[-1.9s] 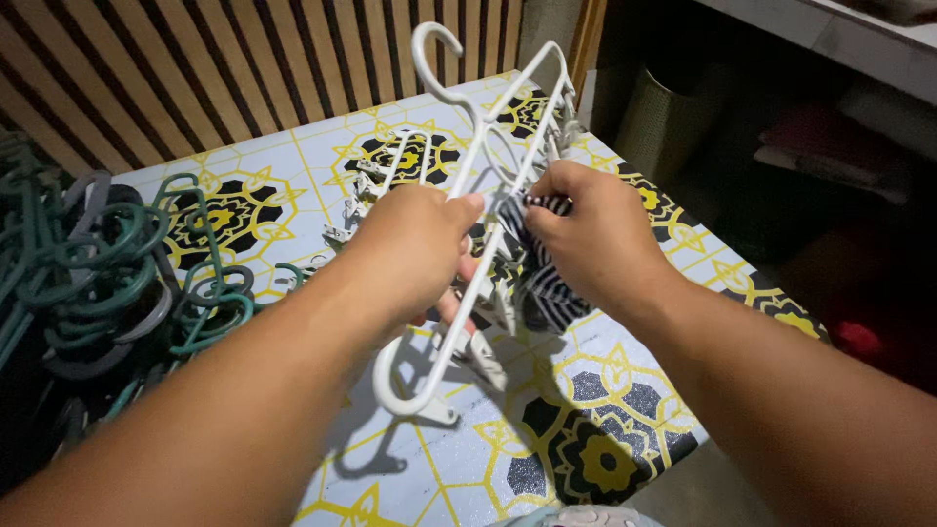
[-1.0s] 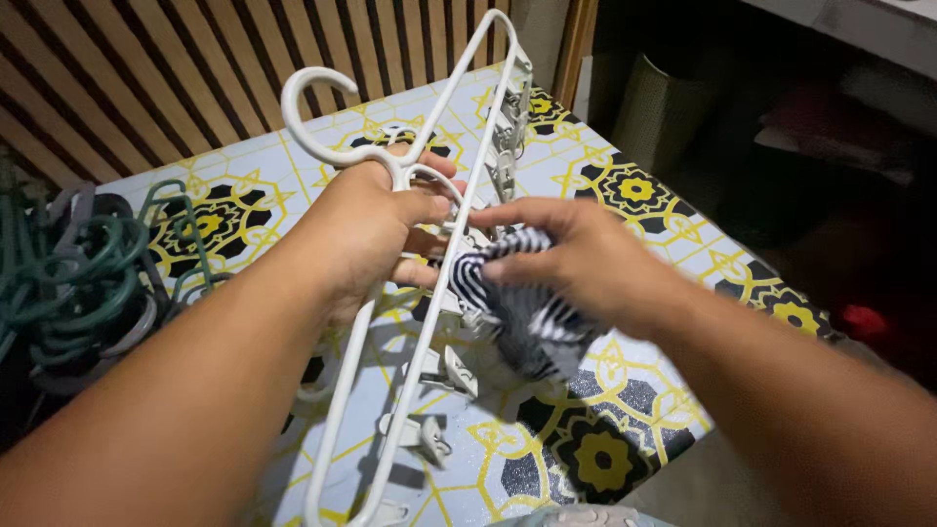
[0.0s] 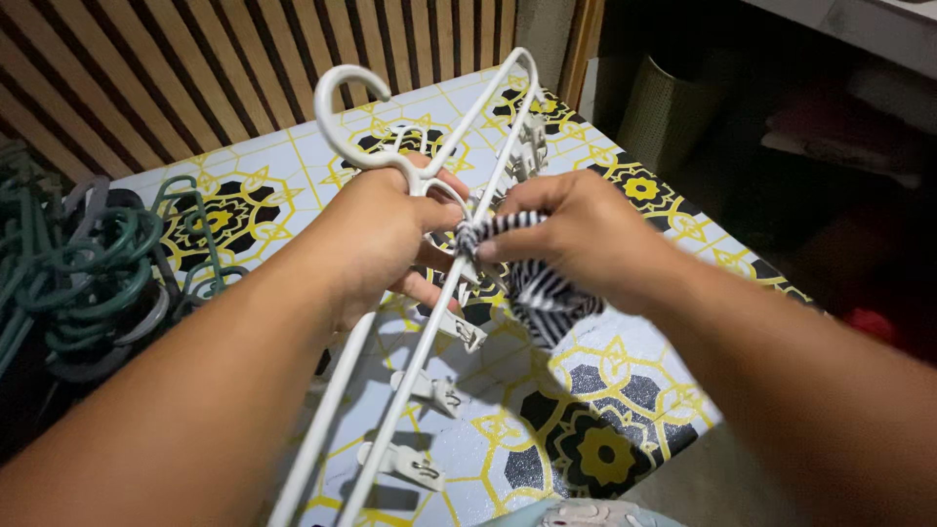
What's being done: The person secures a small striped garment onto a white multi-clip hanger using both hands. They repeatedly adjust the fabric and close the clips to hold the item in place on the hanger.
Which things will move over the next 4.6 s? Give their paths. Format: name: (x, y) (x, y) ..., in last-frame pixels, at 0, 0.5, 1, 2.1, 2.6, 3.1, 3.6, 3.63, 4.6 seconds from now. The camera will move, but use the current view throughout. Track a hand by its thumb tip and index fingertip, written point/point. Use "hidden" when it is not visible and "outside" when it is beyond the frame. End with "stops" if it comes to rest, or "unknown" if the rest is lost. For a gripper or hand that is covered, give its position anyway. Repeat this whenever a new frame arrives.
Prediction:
white multi-clip hanger: (447, 222) (460, 232) (471, 240) (464, 250) (482, 260) (456, 229) (444, 235) (446, 233) (488, 156)
black-and-white striped cloth: (539, 284) (555, 228) (562, 258) (576, 254) (607, 212) (514, 256) (518, 278) (518, 278) (551, 223)
left hand: (459, 208)/(466, 202) (468, 223)/(479, 216) (477, 240)/(491, 230) (467, 262)/(487, 247) (485, 269)/(507, 258) (449, 169)/(473, 213) (435, 175)/(461, 210) (435, 174)/(462, 210) (396, 332)/(422, 258)
right hand: (497, 247)/(502, 234) (531, 195)/(545, 178) (527, 221)/(528, 206) (568, 191)/(566, 187) (595, 166)/(603, 164) (489, 215)/(501, 195) (478, 241)/(483, 228) (482, 232)/(488, 220) (550, 147)/(531, 154)

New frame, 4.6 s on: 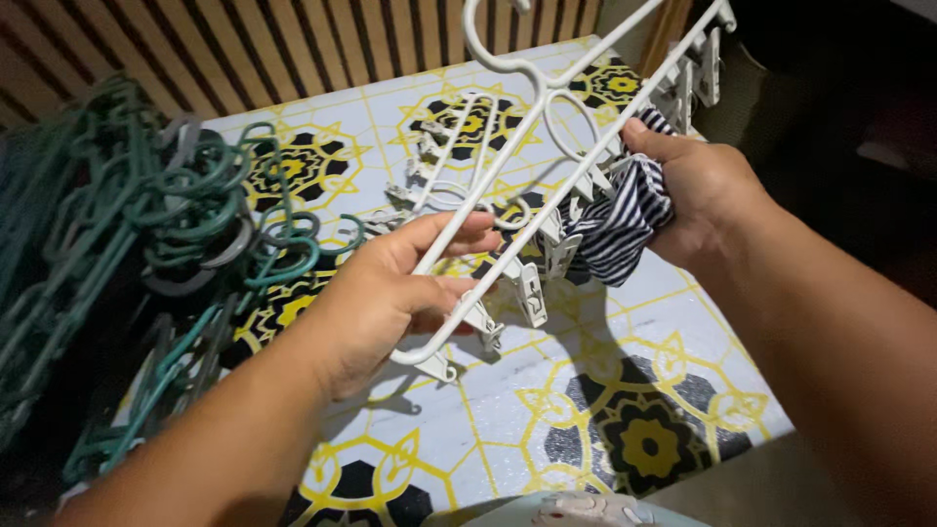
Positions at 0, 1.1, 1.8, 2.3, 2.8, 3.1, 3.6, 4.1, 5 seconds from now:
white multi-clip hanger: (571, 135) (557, 215) (531, 196) (517, 217) (514, 232) (518, 243) (516, 251) (490, 296) (464, 276)
black-and-white striped cloth: (621, 212) (565, 299) (524, 348) (541, 318) (564, 321) (548, 324) (548, 317) (523, 348) (602, 242)
left hand: (461, 296)/(491, 229) (442, 340)/(502, 273) (434, 331)/(478, 267) (414, 344)/(469, 267) (414, 344)/(464, 283) (414, 333)/(450, 308) (412, 344)/(444, 328) (471, 317)/(472, 290) (419, 325)/(423, 325)
right hand: (634, 133)/(610, 139) (538, 250)/(503, 193) (474, 252)/(447, 210) (501, 225)/(474, 179) (519, 236)/(494, 190) (499, 244)/(477, 214) (513, 244)/(498, 218) (497, 278)/(485, 251) (581, 132)/(564, 142)

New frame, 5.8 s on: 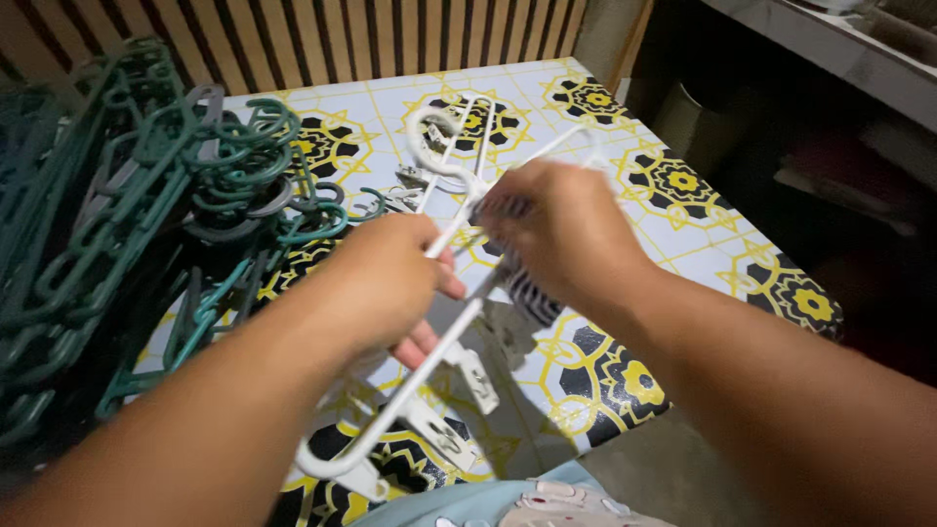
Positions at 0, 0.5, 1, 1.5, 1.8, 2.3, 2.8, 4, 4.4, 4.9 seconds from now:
white multi-clip hanger: (483, 237) (488, 237) (532, 173) (515, 176) (515, 174) (515, 170) (520, 151) (505, 163) (495, 155) (508, 142)
black-and-white striped cloth: (521, 272) (531, 300) (570, 242) (508, 350) (523, 328) (495, 337) (532, 247) (498, 316) (506, 301) (524, 299)
left hand: (456, 271)/(458, 273) (463, 270)/(461, 281) (452, 283)/(470, 247) (466, 213)/(485, 226) (469, 212)/(485, 228) (466, 223)/(483, 224) (443, 210)/(460, 207) (442, 263)/(473, 229) (424, 271)/(459, 236) (444, 249)/(459, 231)
right hand: (497, 230)/(496, 215) (493, 251)/(510, 248) (554, 200)/(560, 173) (451, 289)/(446, 273) (472, 285)/(457, 268) (471, 301)/(453, 285) (517, 203)/(529, 188) (491, 273)/(470, 256) (504, 261)/(481, 235) (505, 231)/(500, 242)

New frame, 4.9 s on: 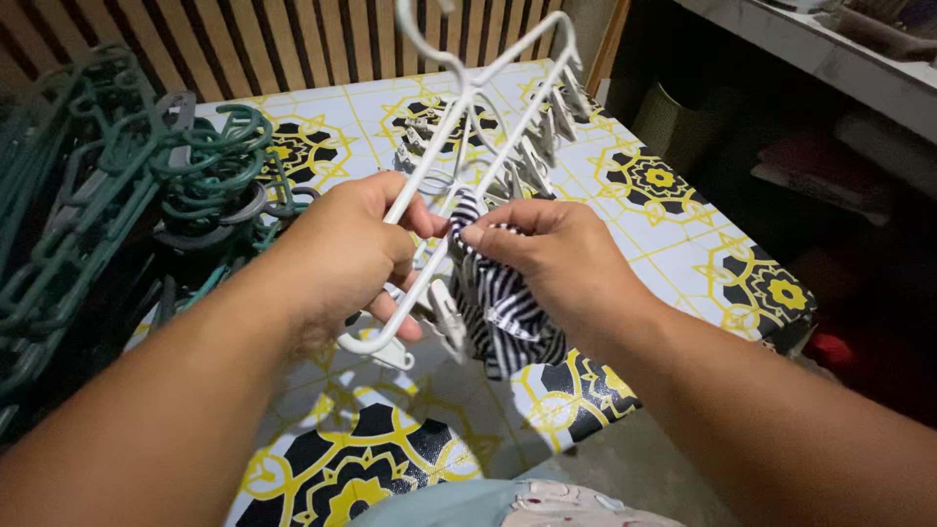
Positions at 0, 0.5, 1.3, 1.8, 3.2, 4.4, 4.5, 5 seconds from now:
white multi-clip hanger: (477, 143) (466, 142) (486, 154) (439, 190) (490, 186) (477, 170) (490, 172) (508, 187)
black-and-white striped cloth: (501, 300) (514, 294) (520, 292) (534, 253) (556, 249) (618, 180) (590, 178) (583, 219)
left hand: (417, 253)/(432, 234) (415, 261)/(419, 240) (438, 248)/(432, 238) (414, 211)/(435, 214) (463, 209)/(483, 218) (458, 183)/(472, 199) (469, 185)/(483, 199) (485, 203)/(497, 214)
right hand: (479, 233)/(475, 244) (499, 228)/(499, 240) (485, 244)/(494, 246) (510, 188)/(508, 198) (536, 181)/(538, 189) (633, 102)/(626, 109) (594, 118)/(587, 130) (570, 160)/(583, 155)

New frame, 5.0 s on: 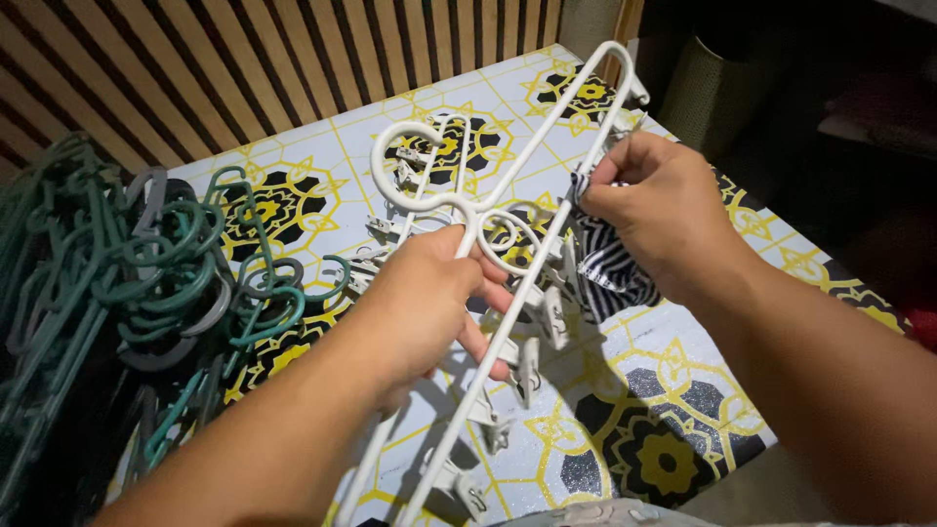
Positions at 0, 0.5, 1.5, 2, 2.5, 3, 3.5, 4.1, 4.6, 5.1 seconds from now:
white multi-clip hanger: (507, 246) (503, 240) (473, 229) (600, 251) (580, 154) (456, 205) (494, 241) (490, 231) (451, 175) (522, 153)
black-and-white striped cloth: (605, 261) (616, 240) (637, 259) (650, 276) (636, 230) (668, 315) (587, 296) (566, 290) (581, 251) (555, 270)
left hand: (480, 272)/(498, 276) (484, 203)/(490, 251) (470, 203)/(469, 236) (572, 317)/(610, 255) (541, 188)/(553, 228) (401, 174)/(396, 139) (463, 220)/(422, 167) (434, 198)/(410, 167) (355, 155)/(398, 148) (439, 147)/(476, 171)
right hand: (582, 191)/(596, 185) (609, 162)/(620, 157) (635, 170)/(635, 168) (636, 190)/(615, 201) (671, 174)/(650, 171) (603, 226)/(596, 257) (513, 223)/(518, 215) (501, 208)/(490, 193) (519, 187)/(505, 174) (557, 141)/(510, 151)

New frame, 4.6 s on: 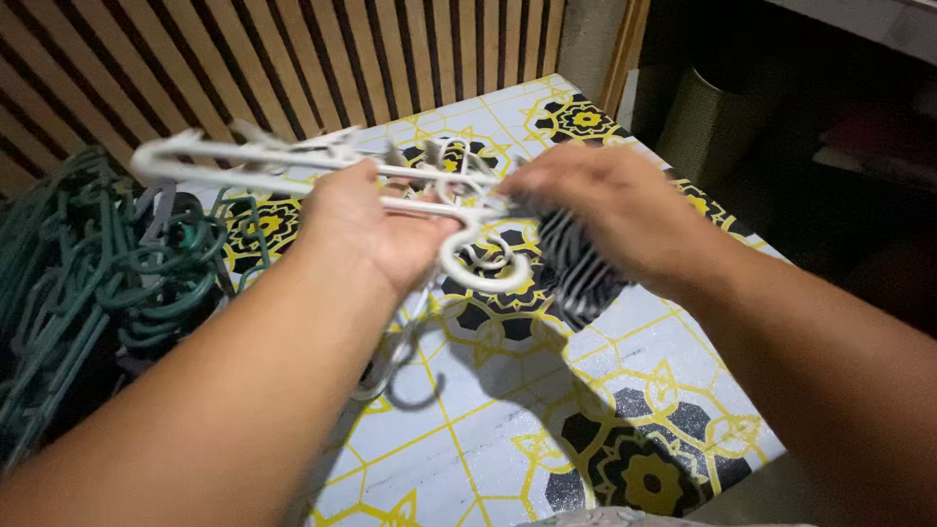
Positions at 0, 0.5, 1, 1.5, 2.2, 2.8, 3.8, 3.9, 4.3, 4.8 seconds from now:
white multi-clip hanger: (457, 187) (524, 168) (552, 138) (634, 169) (604, 209) (558, 184) (545, 186) (559, 191) (544, 211) (547, 208)
black-and-white striped cloth: (578, 261) (554, 280) (574, 247) (431, 251) (518, 278) (519, 274) (458, 185) (474, 263) (491, 189) (466, 202)
left hand: (366, 166)/(407, 161) (445, 161)/(481, 184) (562, 229)/(571, 270) (432, 177)/(441, 183) (560, 239)/(552, 173) (530, 233)/(500, 182) (472, 266)/(494, 226) (452, 246)/(482, 214) (504, 242)/(507, 195) (483, 266)/(478, 238)
right hand: (519, 198)/(507, 186) (557, 157)/(512, 165) (584, 150)/(550, 135) (660, 165)/(631, 171) (630, 166)/(588, 191) (587, 145)/(545, 163) (562, 131)/(530, 167) (570, 136)/(535, 171) (552, 157)/(525, 190) (568, 160)/(532, 188)

